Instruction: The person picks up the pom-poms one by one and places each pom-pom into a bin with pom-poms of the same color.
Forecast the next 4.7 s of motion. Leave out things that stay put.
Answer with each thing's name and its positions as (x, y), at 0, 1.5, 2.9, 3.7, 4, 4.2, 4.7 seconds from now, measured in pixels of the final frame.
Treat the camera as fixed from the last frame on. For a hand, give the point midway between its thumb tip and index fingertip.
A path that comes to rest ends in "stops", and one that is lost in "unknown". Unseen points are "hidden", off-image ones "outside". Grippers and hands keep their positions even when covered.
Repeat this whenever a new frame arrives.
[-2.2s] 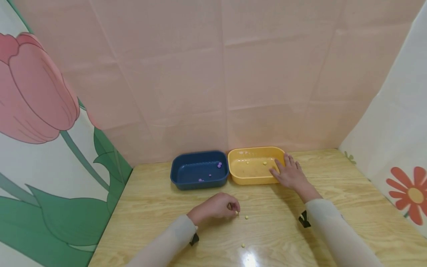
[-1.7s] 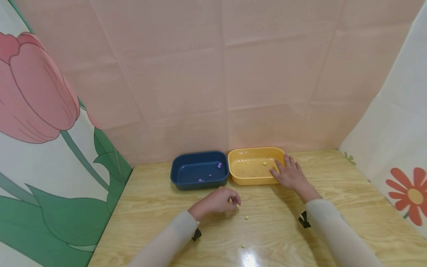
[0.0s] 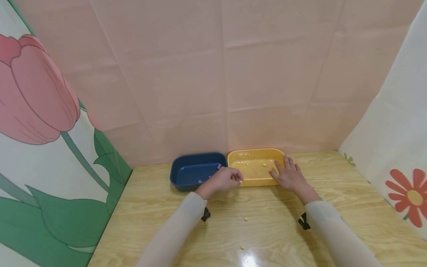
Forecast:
small yellow pom-pom: (241, 182) (239, 163) hidden hidden hidden hidden hidden
left hand: (249, 182) (247, 164) (246, 168) (248, 184) (249, 189) (249, 193) (252, 205)

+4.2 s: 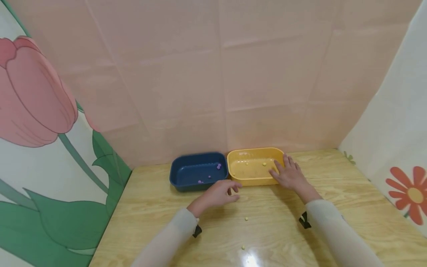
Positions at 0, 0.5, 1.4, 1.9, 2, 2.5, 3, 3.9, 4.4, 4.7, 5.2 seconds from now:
small yellow pom-pom: (246, 219) (246, 219) (246, 219) (246, 219) (246, 219) (247, 218) (247, 217) (245, 203) (244, 196) (245, 191) (245, 183)
left hand: (249, 193) (252, 205) (255, 218) (256, 221) (256, 221) (257, 220) (255, 220) (254, 204) (254, 196) (254, 192) (255, 184)

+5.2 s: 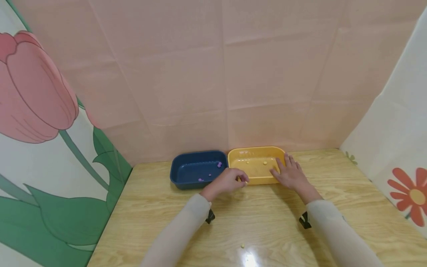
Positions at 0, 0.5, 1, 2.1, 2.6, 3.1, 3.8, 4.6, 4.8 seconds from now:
small yellow pom-pom: (246, 182) (245, 178) (245, 172) hidden hidden hidden hidden hidden hidden
left hand: (255, 184) (254, 178) (253, 172) (247, 161) (246, 165) (246, 172) (245, 191) (247, 211) (249, 216)

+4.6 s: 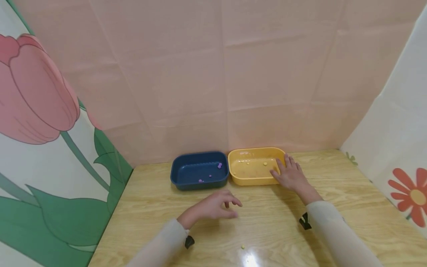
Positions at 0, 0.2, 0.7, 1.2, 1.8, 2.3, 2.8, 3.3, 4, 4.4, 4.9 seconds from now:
small yellow pom-pom: (243, 247) (243, 247) (243, 247) (243, 247) (243, 247) (243, 247) (243, 247) (243, 247) (245, 248) (245, 240) (244, 223)
left hand: (247, 212) (249, 216) (251, 229) (252, 239) (250, 243) (251, 244) (251, 245) (251, 245) (254, 249) (253, 242) (251, 225)

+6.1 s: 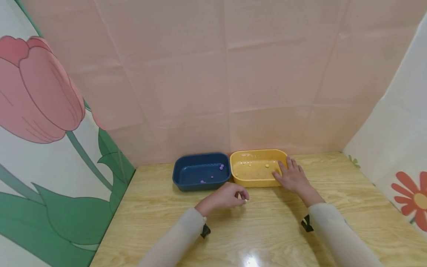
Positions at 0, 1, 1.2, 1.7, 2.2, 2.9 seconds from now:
small yellow pom-pom: (246, 200) (246, 187) (246, 183) (245, 178) (245, 172) (247, 167)
left hand: (254, 202) (255, 188) (255, 185) (253, 179) (254, 172) (255, 169)

